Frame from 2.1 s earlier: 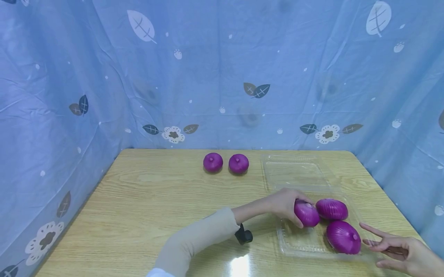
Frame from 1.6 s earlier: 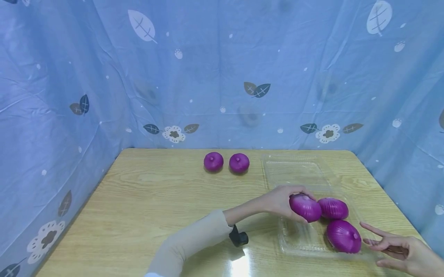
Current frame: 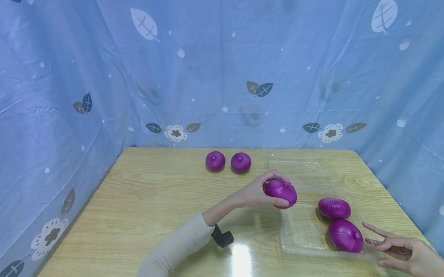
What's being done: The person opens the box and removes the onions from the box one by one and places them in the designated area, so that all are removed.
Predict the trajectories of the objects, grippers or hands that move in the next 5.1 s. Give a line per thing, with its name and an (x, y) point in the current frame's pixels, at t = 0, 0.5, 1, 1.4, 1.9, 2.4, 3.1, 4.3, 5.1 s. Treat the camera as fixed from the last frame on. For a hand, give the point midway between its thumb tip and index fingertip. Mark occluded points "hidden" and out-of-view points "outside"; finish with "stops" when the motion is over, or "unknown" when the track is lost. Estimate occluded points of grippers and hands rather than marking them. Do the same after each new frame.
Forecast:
purple onion: (280, 193) (254, 187) (217, 175) (200, 176) (190, 162) (189, 161) (192, 161) (195, 162) (191, 162)
left hand: (290, 195) (261, 193) (223, 178) (205, 178) (195, 161) stops

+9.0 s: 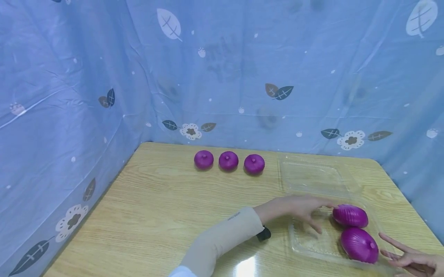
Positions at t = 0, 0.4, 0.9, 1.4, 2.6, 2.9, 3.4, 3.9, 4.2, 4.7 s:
purple onion: (350, 215) (350, 215) (350, 215) (347, 215) (335, 207) (334, 203) (336, 203) (333, 201) (332, 198) (326, 199)
left hand: (334, 221) (343, 216) (348, 217) (350, 219) (345, 211) (343, 211) (348, 208) (340, 205) (344, 203) (339, 205)
right hand: (406, 263) (400, 269) (397, 272) stops

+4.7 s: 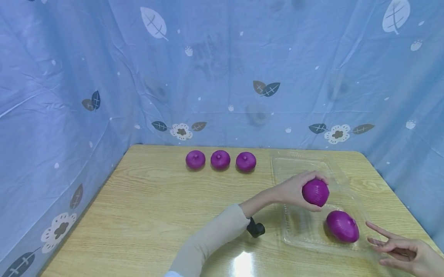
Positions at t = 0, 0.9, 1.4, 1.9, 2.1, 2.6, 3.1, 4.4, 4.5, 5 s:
purple onion: (316, 192) (310, 202) (295, 199) (279, 193) (273, 192) (255, 193) (248, 194) (246, 194) (246, 192) (247, 187)
left hand: (328, 198) (324, 209) (309, 206) (291, 201) (283, 200) (264, 201) (257, 202) (248, 195) (248, 193) (248, 189)

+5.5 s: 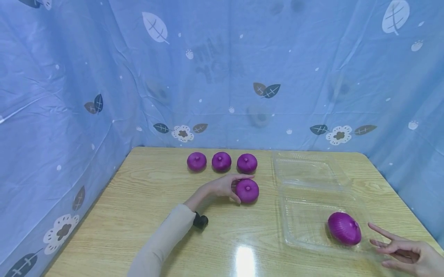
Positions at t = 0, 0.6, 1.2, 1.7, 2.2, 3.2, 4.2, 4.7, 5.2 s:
left hand: (249, 192) (246, 191) (244, 183) (254, 171) (281, 183) (341, 211) (342, 210) (370, 217) (355, 219)

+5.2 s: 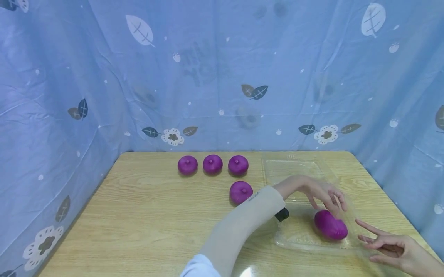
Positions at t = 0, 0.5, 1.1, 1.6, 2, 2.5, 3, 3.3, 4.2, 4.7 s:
purple onion: (331, 225) (329, 227) (322, 208) (301, 203) (282, 195) (240, 183) (210, 196) (204, 194) stops
left hand: (344, 216) (340, 231) (336, 216) (311, 210) (291, 200) (247, 185) (217, 198) (210, 196) (210, 192) (206, 194)

